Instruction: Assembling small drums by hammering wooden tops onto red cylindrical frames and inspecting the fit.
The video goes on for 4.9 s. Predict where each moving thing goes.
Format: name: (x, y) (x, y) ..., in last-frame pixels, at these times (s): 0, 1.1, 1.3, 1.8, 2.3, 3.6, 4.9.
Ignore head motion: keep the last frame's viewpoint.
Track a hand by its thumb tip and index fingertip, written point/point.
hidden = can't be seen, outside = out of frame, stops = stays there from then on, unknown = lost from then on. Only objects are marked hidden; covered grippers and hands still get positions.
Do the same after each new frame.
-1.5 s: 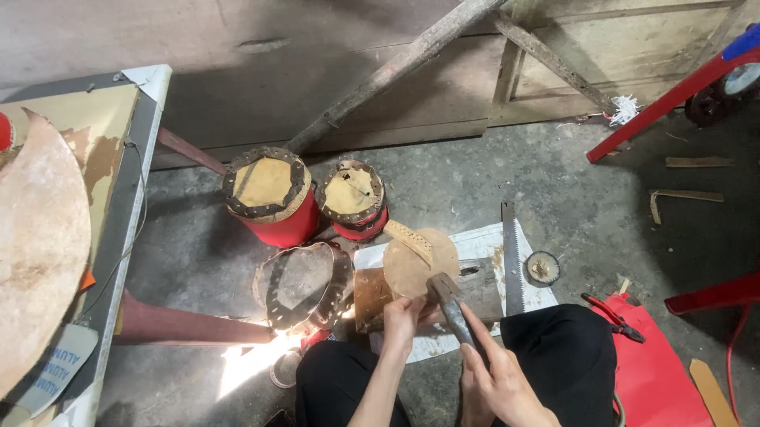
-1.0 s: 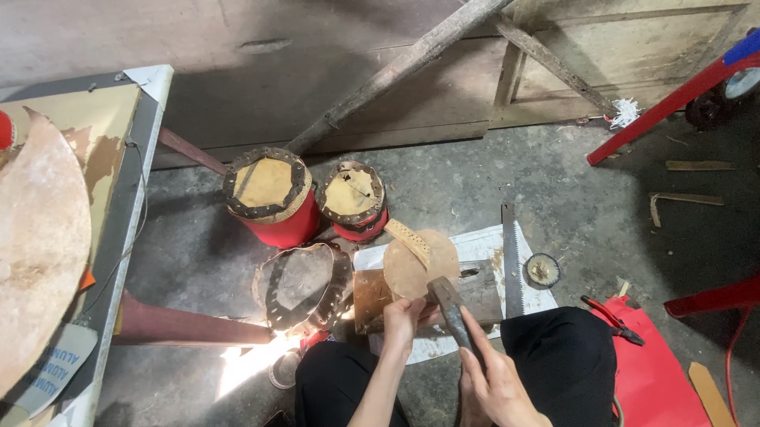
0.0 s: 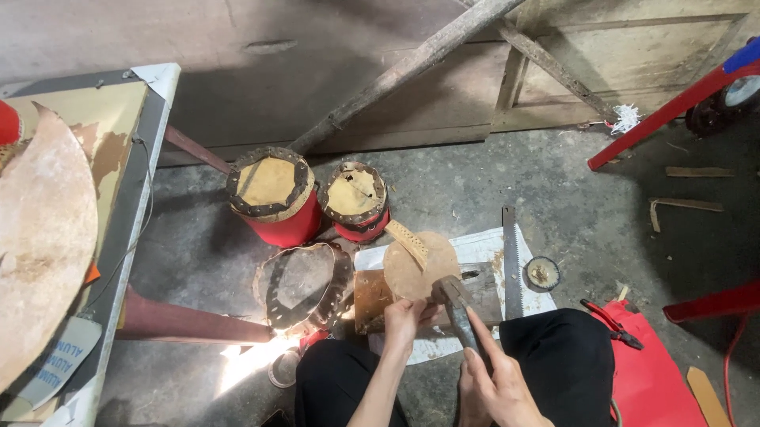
hammer: (460, 318) (454, 319) (456, 319) (450, 317) (454, 315) (453, 314) (610, 411)
left hand: (427, 298)/(434, 300) (427, 301)/(427, 303) (429, 301)/(428, 302) (427, 301)/(428, 300) (430, 300)/(430, 302) (427, 298)/(427, 305) (393, 280)/(385, 285)
right hand: (468, 349)/(468, 307) (462, 347)/(460, 306) (465, 347)/(461, 304) (460, 349)/(455, 306) (463, 345)/(459, 303) (464, 344)/(458, 303) outside/(624, 403)

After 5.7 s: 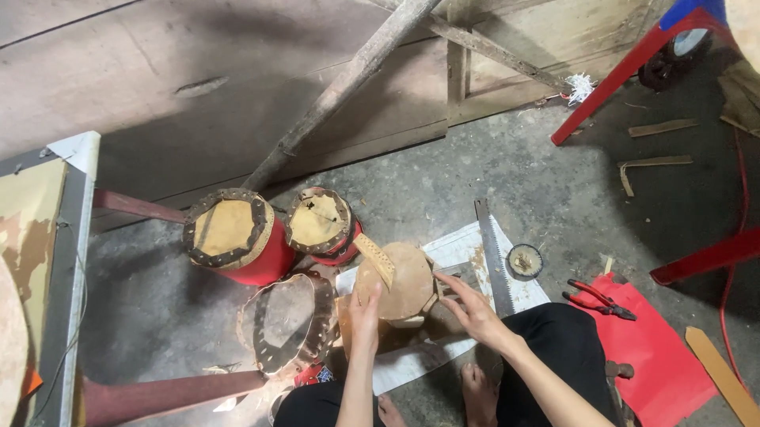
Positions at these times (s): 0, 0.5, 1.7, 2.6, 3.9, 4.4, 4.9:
left hand: (380, 284)/(357, 278) (379, 284)/(356, 275) (359, 279)/(358, 271) (372, 278)/(366, 259) (400, 328)/(404, 324) (402, 324)/(403, 327) (403, 325)/(401, 332)
right hand: (442, 300)/(434, 272) (441, 291)/(434, 265) (441, 290)/(438, 267) (436, 285)/(439, 263) (429, 325)/(425, 318) (447, 296)/(449, 295) (437, 294)/(443, 287)

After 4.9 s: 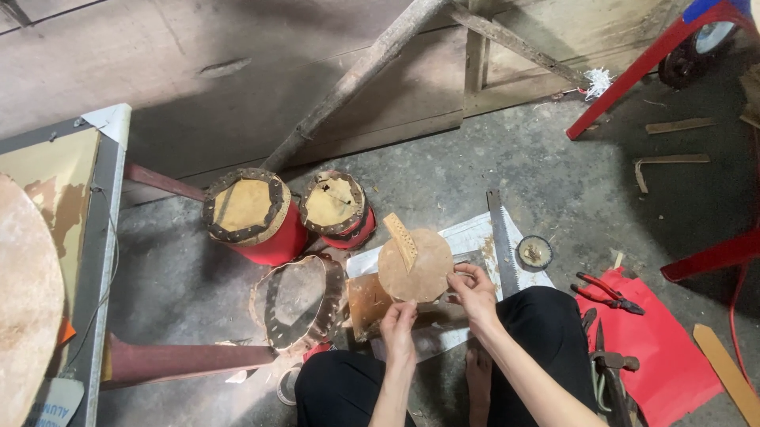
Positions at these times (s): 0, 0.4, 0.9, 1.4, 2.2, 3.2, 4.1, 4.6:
left hand: (414, 304)/(412, 311) (413, 303)/(411, 310) (414, 302)/(416, 310) (420, 300)/(427, 312) (422, 299)/(427, 306) (423, 299)/(428, 305) (417, 302)/(421, 306) (417, 303)/(421, 309)
right hand: (448, 275)/(455, 269) (448, 277)/(456, 268) (433, 299)/(441, 301) (435, 298)/(440, 301) (431, 299)/(437, 304) (433, 300)/(438, 302) (590, 396)/(623, 381) (606, 387)/(624, 391)

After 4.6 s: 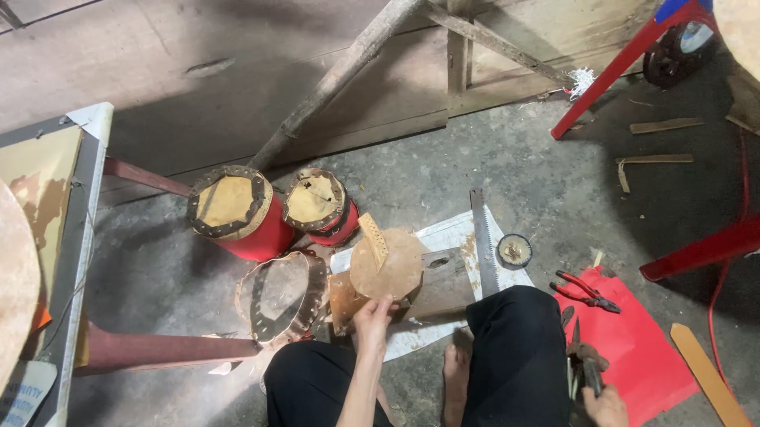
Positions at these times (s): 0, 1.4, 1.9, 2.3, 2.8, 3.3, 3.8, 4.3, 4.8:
hammer: (593, 376) (410, 301) (412, 302) (412, 303) (410, 303) stops
left hand: (390, 297)/(394, 303) (393, 290)/(402, 290) (395, 289)/(404, 293) (395, 290)/(404, 293) (394, 291)/(393, 308) (395, 288)/(403, 296) (393, 290)/(402, 288) (391, 291)/(400, 287) (388, 291)/(396, 292)
right hand: (583, 385)/(602, 389) (411, 322)/(414, 285) (413, 324)/(415, 286) (414, 324)/(417, 287) (412, 325)/(416, 287) (409, 324)/(409, 283) (407, 324)/(408, 283) (412, 323)/(417, 287) (407, 325)/(410, 288)

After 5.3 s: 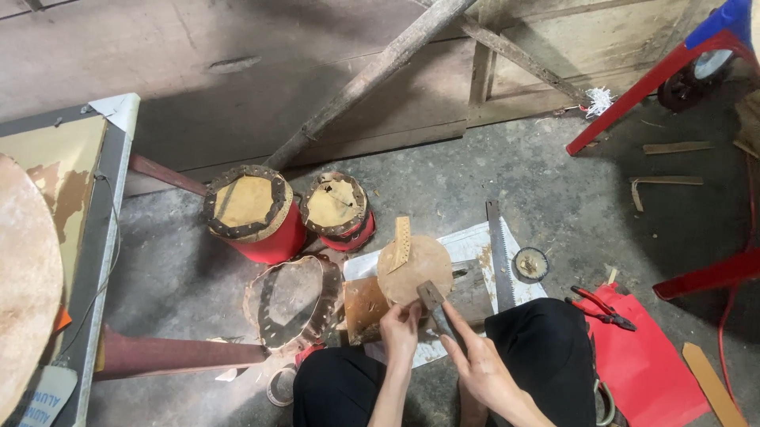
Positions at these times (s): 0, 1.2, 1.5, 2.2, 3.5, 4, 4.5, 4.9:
hammer: (442, 319) (440, 320) (439, 320) (454, 313) (597, 395) (608, 397) stops
left hand: (418, 303)/(422, 305) (417, 303)/(420, 315) (418, 304)/(422, 307) (416, 304)/(420, 310) (423, 284)/(373, 247) (389, 250)/(373, 238) (408, 256)/(395, 232) (406, 258)/(393, 236)
right hand: (444, 340)/(444, 300) (445, 343)/(443, 300) (444, 342)/(439, 295) (455, 336)/(456, 298) (592, 408)/(608, 389) (464, 305)/(460, 273) (452, 288)/(448, 263) (451, 281)/(446, 265)

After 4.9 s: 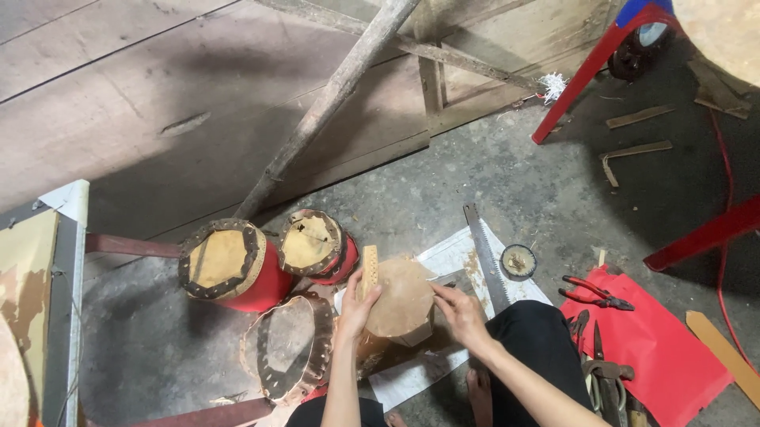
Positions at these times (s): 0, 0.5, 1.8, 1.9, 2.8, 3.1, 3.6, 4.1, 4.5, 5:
tan perforated strip: (370, 270) (360, 295) (370, 306) (370, 306) (372, 297) stops
left hand: (383, 287)/(366, 266) (382, 305)/(355, 293) (350, 296)/(365, 283) (346, 299)/(363, 283) (391, 320)/(350, 288) (377, 307)/(360, 289) (376, 304)/(362, 284) (362, 279)/(369, 275) (367, 281)/(370, 274) (354, 289)/(362, 274)
right hand: (431, 301)/(424, 286) (417, 299)/(424, 266) (424, 292)/(417, 269) stops

